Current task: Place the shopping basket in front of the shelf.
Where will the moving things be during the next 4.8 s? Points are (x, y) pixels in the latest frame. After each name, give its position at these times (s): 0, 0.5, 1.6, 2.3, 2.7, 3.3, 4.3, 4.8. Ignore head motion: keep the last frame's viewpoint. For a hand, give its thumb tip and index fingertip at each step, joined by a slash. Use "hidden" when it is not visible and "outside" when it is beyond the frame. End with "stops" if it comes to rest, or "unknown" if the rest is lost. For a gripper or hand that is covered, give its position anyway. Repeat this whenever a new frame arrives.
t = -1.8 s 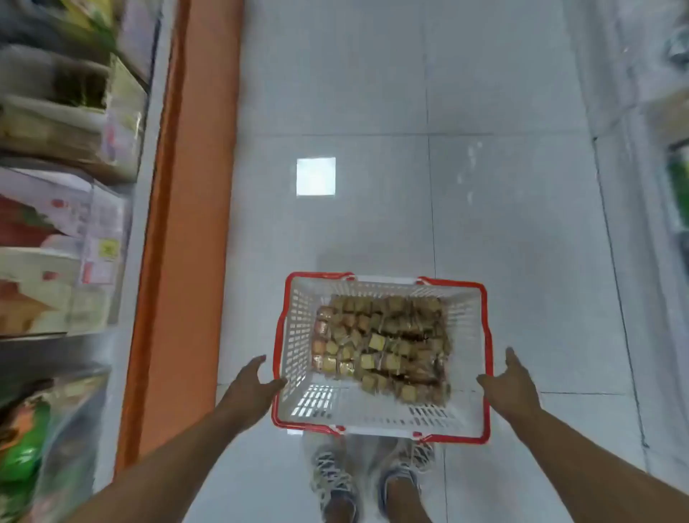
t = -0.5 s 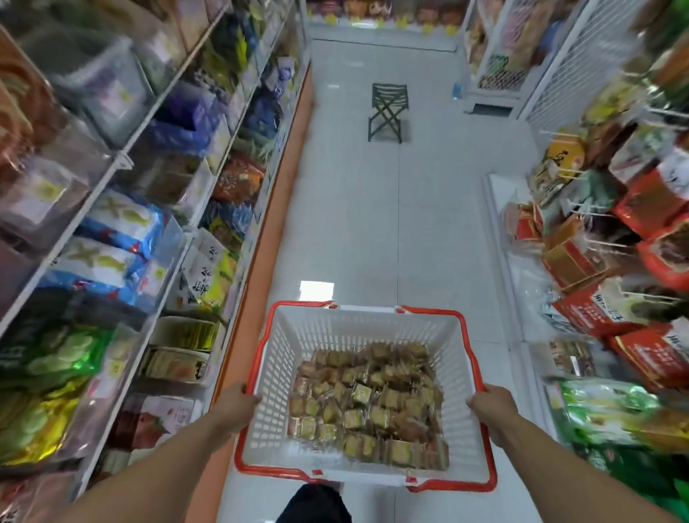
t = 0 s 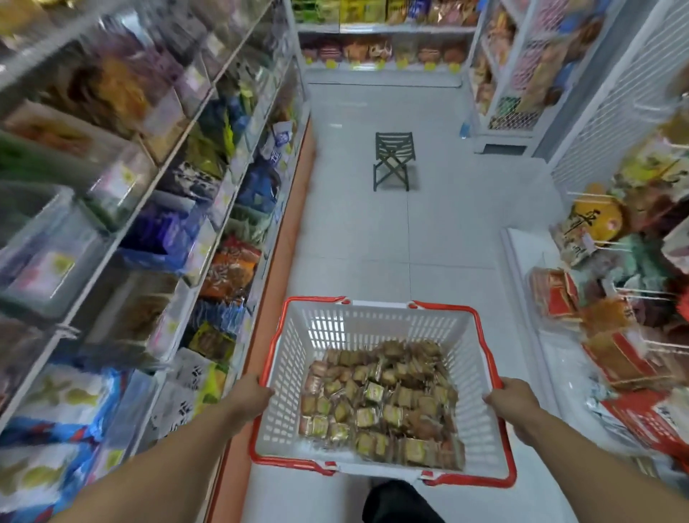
white shopping basket with red rim: (383, 390) (379, 244) (366, 99) (369, 58) (360, 59) (340, 82) (336, 146) (331, 137)
left hand: (270, 388)/(265, 382) (293, 255)/(291, 256) (308, 114)/(304, 118) (331, 81)/(328, 87) (334, 90)/(331, 96) (336, 113)/(334, 114) (332, 172)/(330, 178) (332, 153)/(323, 152)
right hand: (486, 401)/(479, 388) (457, 237)/(451, 235) (415, 92)/(411, 92) (404, 48)/(401, 45) (386, 38)/(385, 40) (352, 64)/(352, 67) (338, 131)/(336, 134) (329, 143)/(320, 146)

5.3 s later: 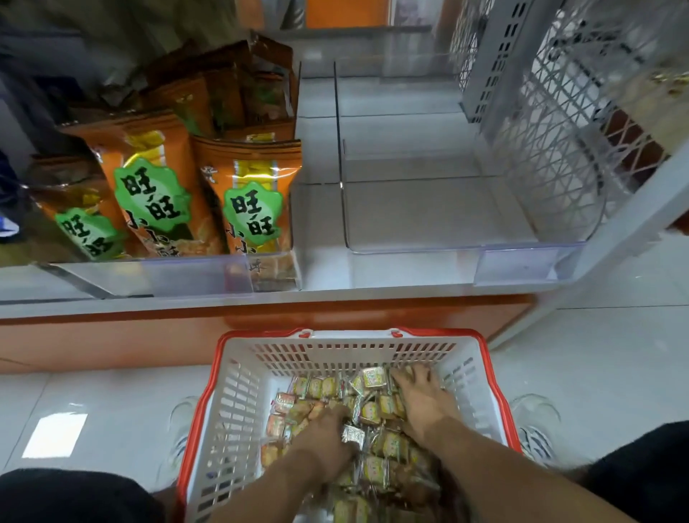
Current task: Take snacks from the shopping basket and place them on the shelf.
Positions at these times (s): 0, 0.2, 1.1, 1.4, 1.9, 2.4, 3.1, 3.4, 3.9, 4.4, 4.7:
bunch of small wrapped snack cakes: hidden hidden (337, 305) (346, 262) (335, 254) (343, 264) (345, 284) (370, 253) (358, 284) (349, 293) (361, 282)
left hand: (355, 446)/(351, 414) (367, 471)/(366, 441) (377, 305)/(382, 300) (337, 268)/(370, 233) (301, 278)/(350, 217) (314, 246)/(361, 249) (344, 288)/(351, 230) (315, 243)/(324, 231) (327, 321)/(356, 225) (337, 325)/(360, 216) (379, 295)/(312, 149)
right hand: (421, 419)/(395, 359) (423, 420)/(398, 362) (366, 340)/(349, 259) (364, 274)/(380, 219) (390, 258)/(368, 225) (399, 266)/(370, 238) (383, 305)/(360, 235) (455, 249)/(416, 184) (411, 305)/(367, 277) (370, 300)/(317, 313) (385, 269)/(321, 282)

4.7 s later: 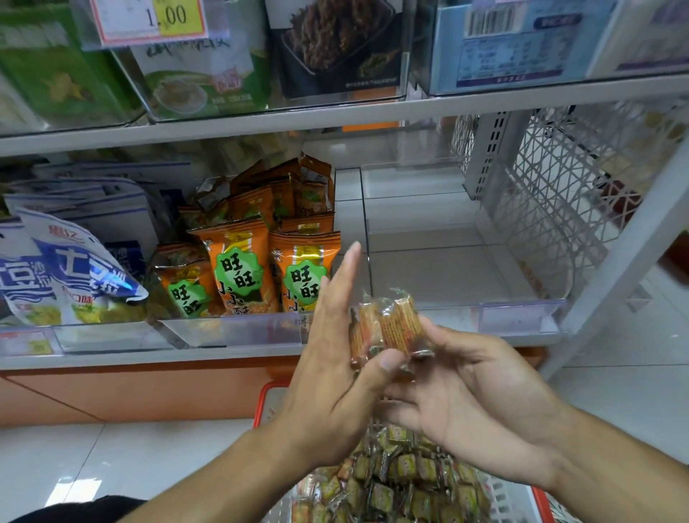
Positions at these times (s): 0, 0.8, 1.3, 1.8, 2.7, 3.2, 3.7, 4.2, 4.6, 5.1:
bunch of small wrapped snack cakes: (385, 330) (397, 322) (426, 252) (387, 239) (379, 228) stops
small wrapped snack cakes: hidden hidden hidden hidden hidden hidden hidden hidden (450, 506) (424, 375)
small wrapped snack cakes: hidden hidden hidden hidden hidden hidden hidden hidden (422, 522) (405, 413)
left hand: (396, 334)/(354, 248) (365, 318)/(384, 300) (414, 285)/(372, 225) (408, 290)/(371, 231) (418, 320)/(370, 234) (391, 439)/(387, 385) outside/(427, 483) outside/(432, 504) outside (448, 450)/(436, 415)
right hand: (401, 320)/(357, 330) (418, 320)/(380, 320) (417, 260)/(406, 243) (383, 246)/(385, 233) (388, 232)/(398, 218) (440, 503)/(435, 458) outside/(435, 504) outside/(422, 511) outside/(436, 483) (427, 415)/(408, 357)

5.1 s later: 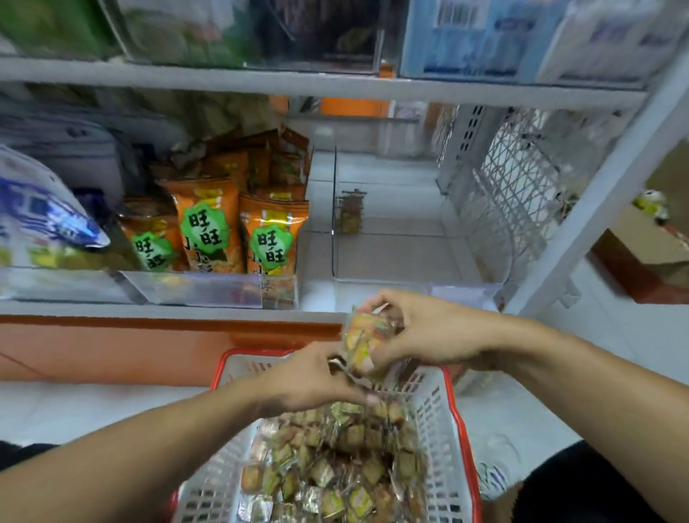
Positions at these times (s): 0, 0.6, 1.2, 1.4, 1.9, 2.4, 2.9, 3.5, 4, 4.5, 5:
small wrapped snack cakes: (369, 336) (372, 273) (386, 256) (351, 290) (355, 292) (374, 312) (371, 299) (368, 294) (373, 295) (365, 300) (370, 241)
small wrapped snack cakes: (350, 372) (331, 256) (324, 266) (311, 253) (314, 257) (329, 279) (321, 278) (317, 287) (326, 285) (318, 275) (319, 258)
left hand: (383, 404)/(378, 376) (360, 292)/(359, 267) (328, 279)/(342, 270) (319, 265)/(345, 272) (329, 265)/(353, 283) (333, 280)/(357, 285) (332, 273)/(356, 283) (333, 289)/(344, 292) (330, 286)/(350, 287) (336, 286)/(343, 280) (336, 265)/(345, 265)
right hand: (367, 371)/(358, 322) (370, 258)/(348, 264) (381, 254)/(377, 229) (380, 293)/(354, 280) (364, 331)/(345, 309) (370, 305)/(360, 273) (368, 292)/(361, 272) (373, 285)/(371, 291) (376, 297)/(366, 280) (363, 314)/(360, 283) (362, 250)/(367, 228)

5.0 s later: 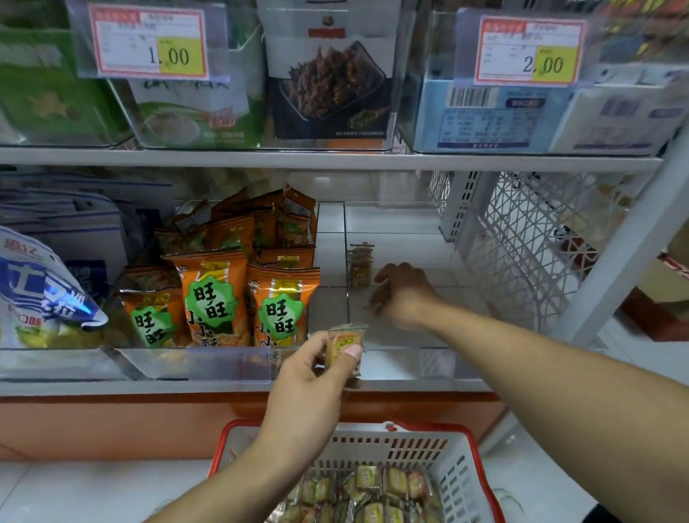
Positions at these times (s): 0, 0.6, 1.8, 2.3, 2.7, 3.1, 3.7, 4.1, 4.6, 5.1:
small wrapped snack cakes: (380, 297) (363, 286) stops
small wrapped snack cakes: (343, 349) (343, 350) (369, 349) (373, 364) (389, 303) (365, 300) (360, 306) stops
left hand: (354, 340)/(363, 339) (352, 341)/(358, 332) (356, 362)/(352, 335) (369, 375)/(379, 366) (373, 364)/(343, 316) (393, 360)/(346, 304) (385, 378)/(364, 331) (354, 482)/(358, 481) outside outside
right hand: (374, 309)/(377, 284) (355, 289)/(367, 268) (404, 348)/(390, 315) (382, 366)/(373, 323) (379, 311)/(377, 289) (370, 304)/(373, 276) (364, 278)/(383, 249) (359, 453)/(353, 443) outside outside

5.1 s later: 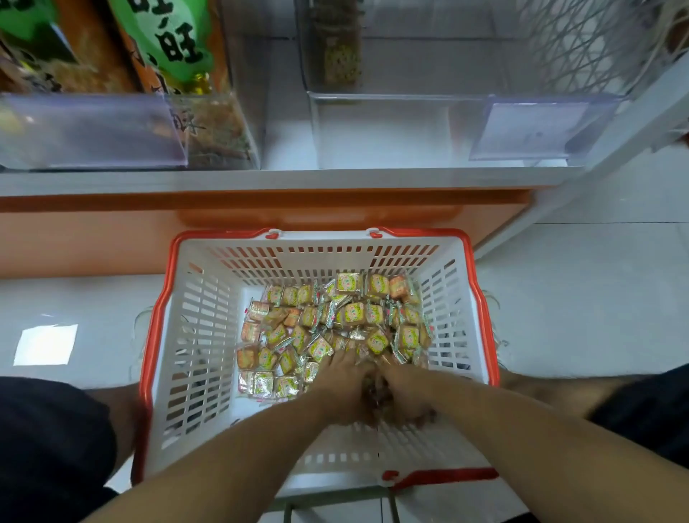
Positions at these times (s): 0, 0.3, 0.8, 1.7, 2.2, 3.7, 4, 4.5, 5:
small wrapped snack cakes: hidden (387, 370) (395, 220) (318, 18) (290, 116) (333, 168) (394, 21) (341, 79) (311, 6)
small wrapped snack cakes: hidden (370, 396) (353, 290) (273, 165) (219, 141) (255, 165) (280, 133) (301, 124) (289, 126)
left hand: (379, 420)/(373, 364) (376, 408)/(372, 388) (365, 309)/(358, 286) (298, 143)/(311, 133) (201, 32)/(299, 96) (284, 110)/(320, 144) (297, 88)/(302, 69) (330, 82)/(312, 47) (269, 44)/(328, 85)
right hand: (396, 423)/(390, 395) (407, 394)/(385, 362) (390, 265)/(354, 192) (303, 36)/(310, 24) (308, 184)/(261, 62) (370, 195)/(347, 133) (389, 44)/outside (338, 87)/(364, 28) (265, 129)/(290, 88)

